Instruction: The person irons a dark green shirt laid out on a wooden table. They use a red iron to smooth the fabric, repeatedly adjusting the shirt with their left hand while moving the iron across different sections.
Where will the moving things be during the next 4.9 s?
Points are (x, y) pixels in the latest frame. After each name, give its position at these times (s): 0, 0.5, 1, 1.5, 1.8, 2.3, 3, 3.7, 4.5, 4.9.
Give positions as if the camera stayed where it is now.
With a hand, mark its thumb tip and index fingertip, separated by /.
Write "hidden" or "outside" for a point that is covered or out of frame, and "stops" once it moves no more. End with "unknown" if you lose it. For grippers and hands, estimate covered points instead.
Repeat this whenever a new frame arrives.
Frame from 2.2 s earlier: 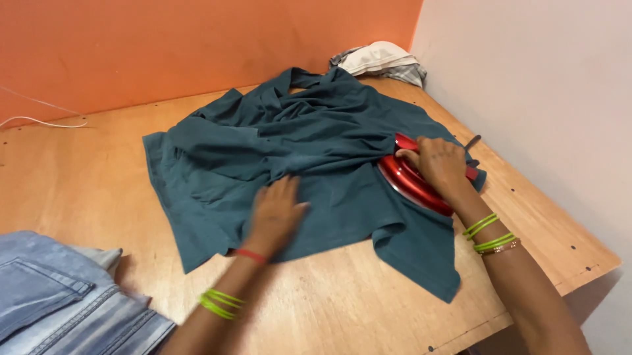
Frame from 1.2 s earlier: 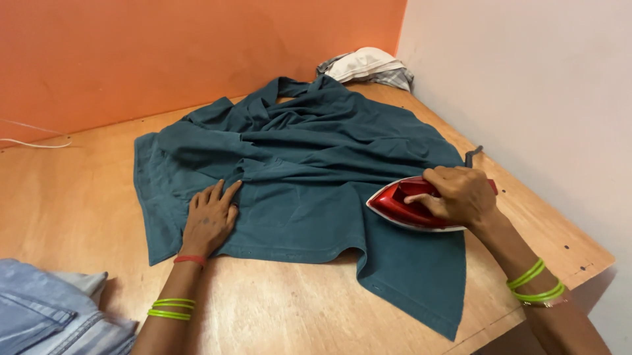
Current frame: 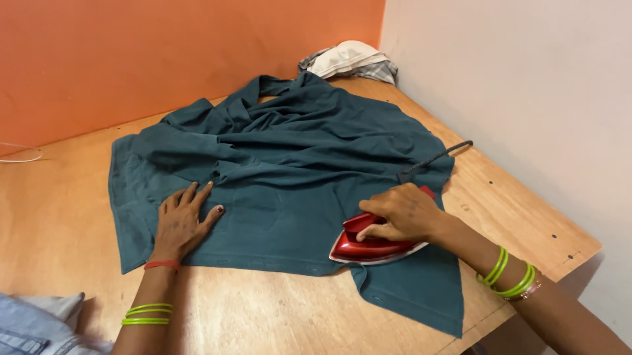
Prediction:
red iron: (380, 240) (359, 193) (392, 243) (388, 190) (390, 237) (385, 185) (401, 228) (335, 199) (406, 186) (450, 191)
dark green shirt: (286, 185) (287, 176) (287, 180) (288, 181) (290, 188) (288, 195) (293, 205) (295, 229) (304, 228) (304, 229)
left hand: (221, 210)/(209, 183) (291, 190)/(291, 173) (284, 197)/(283, 175) (285, 199)/(279, 175) (287, 210)/(280, 184) (346, 262)/(343, 225) (354, 294)/(349, 249) (294, 240)/(275, 206) (272, 245)/(258, 224) (429, 302)/(423, 263)
right hand: (359, 238)/(367, 213) (329, 170)/(352, 164) (373, 239)/(384, 220) (361, 163)/(384, 159) (370, 234)/(384, 210) (356, 161)/(383, 157) (374, 210)/(389, 191) (304, 177)/(326, 166) (379, 157)/(401, 151) (429, 162)/(453, 155)

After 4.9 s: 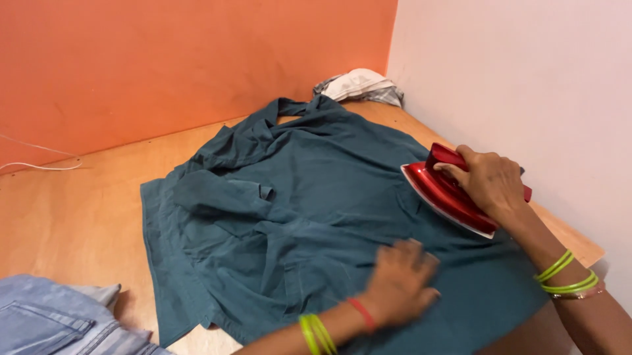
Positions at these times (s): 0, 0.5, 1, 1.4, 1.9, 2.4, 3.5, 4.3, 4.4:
red iron: (456, 194) (366, 190) (363, 163) (362, 170) (340, 161) (336, 187) (357, 195) (375, 155) (367, 167)
left hand: (438, 297)/(433, 261) (302, 174)/(297, 167) (287, 187)/(267, 170) (285, 187)/(266, 171) (290, 188)/(293, 174) (280, 187)/(278, 172) (278, 186)/(274, 171) (288, 184)/(276, 169) (286, 180)/(276, 165)
right hand: (436, 167)/(458, 162) (342, 170)/(358, 160) (343, 137)/(361, 135) (338, 159)/(352, 144) (316, 140)/(337, 137) (315, 183)/(323, 163) (332, 177)/(350, 169) (352, 137)/(366, 131) (348, 156)/(356, 145)

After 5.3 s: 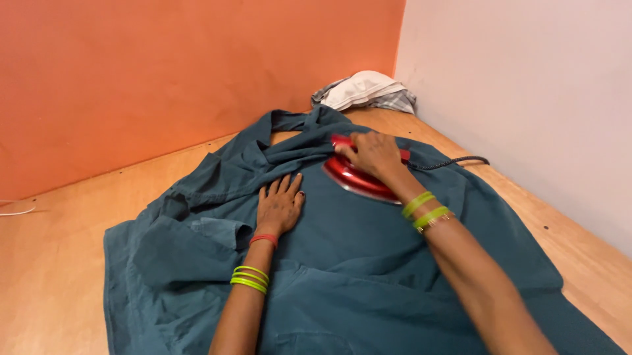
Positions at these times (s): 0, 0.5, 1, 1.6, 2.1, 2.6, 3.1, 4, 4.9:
red iron: (363, 174) (380, 240) (369, 181) (400, 242) (503, 208) (411, 241) (302, 273) (411, 190) (394, 173)
dark green shirt: (321, 251) (317, 253) (321, 258) (333, 270) (329, 309) (329, 298) (338, 278) (333, 275) (321, 252)
left hand: (301, 194)/(297, 174) (299, 192)/(291, 172) (239, 227)/(228, 207) (154, 229)/(148, 226) (397, 69)/(394, 68) outside (216, 276)/(186, 253) (219, 276)/(186, 251) (308, 206)/(291, 182)
right hand: (335, 148)/(355, 147) (356, 230)/(372, 217) (339, 159)/(360, 153) (373, 236)/(394, 211) (533, 165)/(545, 163) (406, 201)/(423, 171) (263, 269)/(288, 240) (397, 160)/(410, 151) (387, 146)/(374, 123)

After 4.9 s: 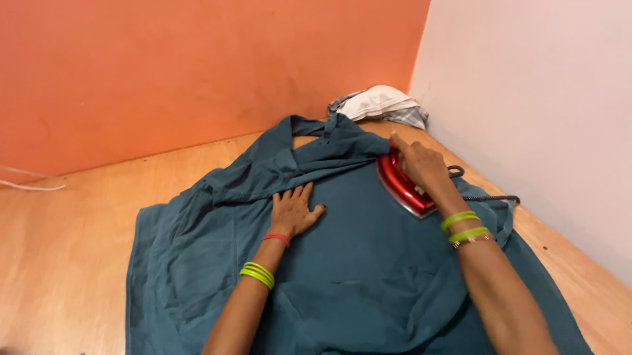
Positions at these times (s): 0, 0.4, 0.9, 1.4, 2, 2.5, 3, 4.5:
red iron: (407, 182) (384, 206) (345, 197) (325, 200) (316, 245) (286, 197) (280, 233) (329, 191)
left hand: (322, 207)/(308, 183) (304, 197)/(304, 181) (288, 191)/(291, 176) (276, 177)/(286, 181) (266, 175)/(267, 177) (218, 207)/(218, 198) (212, 217)/(213, 197) (200, 215)/(210, 206)
right hand: (402, 156)/(391, 134) (372, 185)/(355, 168) (332, 171)/(316, 150) (315, 178)/(294, 159) (307, 228)/(275, 211) (268, 174)/(251, 153) (264, 216)/(235, 198) (317, 162)/(305, 142)

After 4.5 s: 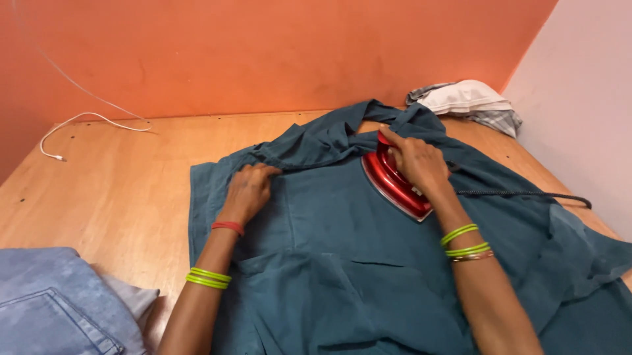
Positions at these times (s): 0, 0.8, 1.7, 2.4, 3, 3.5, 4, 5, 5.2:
red iron: (396, 180) (311, 227) (462, 190) (496, 204) (509, 192) (460, 187) (422, 200) (388, 241) (365, 207)
dark green shirt: (390, 242) (389, 244) (382, 239) (373, 234) (373, 234) (370, 230) (378, 233) (388, 239) (391, 238)
left hand: (266, 179)/(276, 173) (258, 159)/(281, 166) (355, 186)/(344, 174) (366, 182)/(351, 159) (366, 182)/(355, 157) (365, 183)/(375, 170) (362, 177)/(364, 158) (296, 185)/(298, 166) (306, 195)/(316, 174)
right hand: (391, 148)/(382, 126) (297, 201)/(273, 178) (461, 161)/(453, 135) (498, 173)/(492, 147) (515, 161)/(515, 137) (448, 156)/(460, 151) (405, 185)/(415, 172) (362, 227)/(375, 214) (339, 179)/(354, 173)

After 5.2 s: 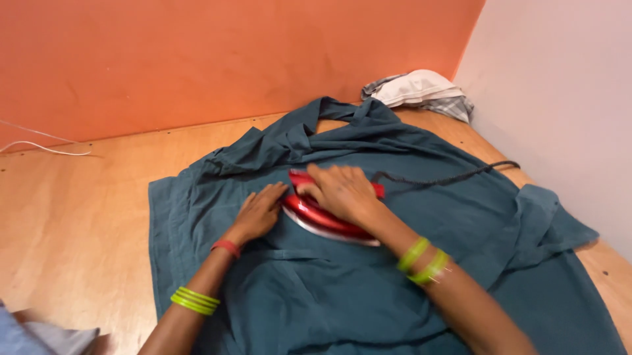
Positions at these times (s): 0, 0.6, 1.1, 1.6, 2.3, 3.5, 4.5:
red iron: (330, 212) (362, 246) (444, 211) (440, 210) (426, 239) (424, 217) (347, 188)
dark green shirt: (363, 239) (363, 245) (364, 256) (370, 287) (373, 295) (368, 271) (366, 243)
left hand: (273, 205)/(281, 183) (261, 206)/(256, 184) (270, 208)/(265, 192) (416, 338)/(423, 324) outside/(420, 298) (377, 319)/(375, 317) (287, 191)/(282, 171)
right hand: (300, 187)/(315, 179) (337, 248)/(347, 223) (419, 182)/(442, 175) (420, 176)/(439, 172) (402, 225)/(410, 203) (397, 183)/(418, 177) (317, 164)/(338, 156)

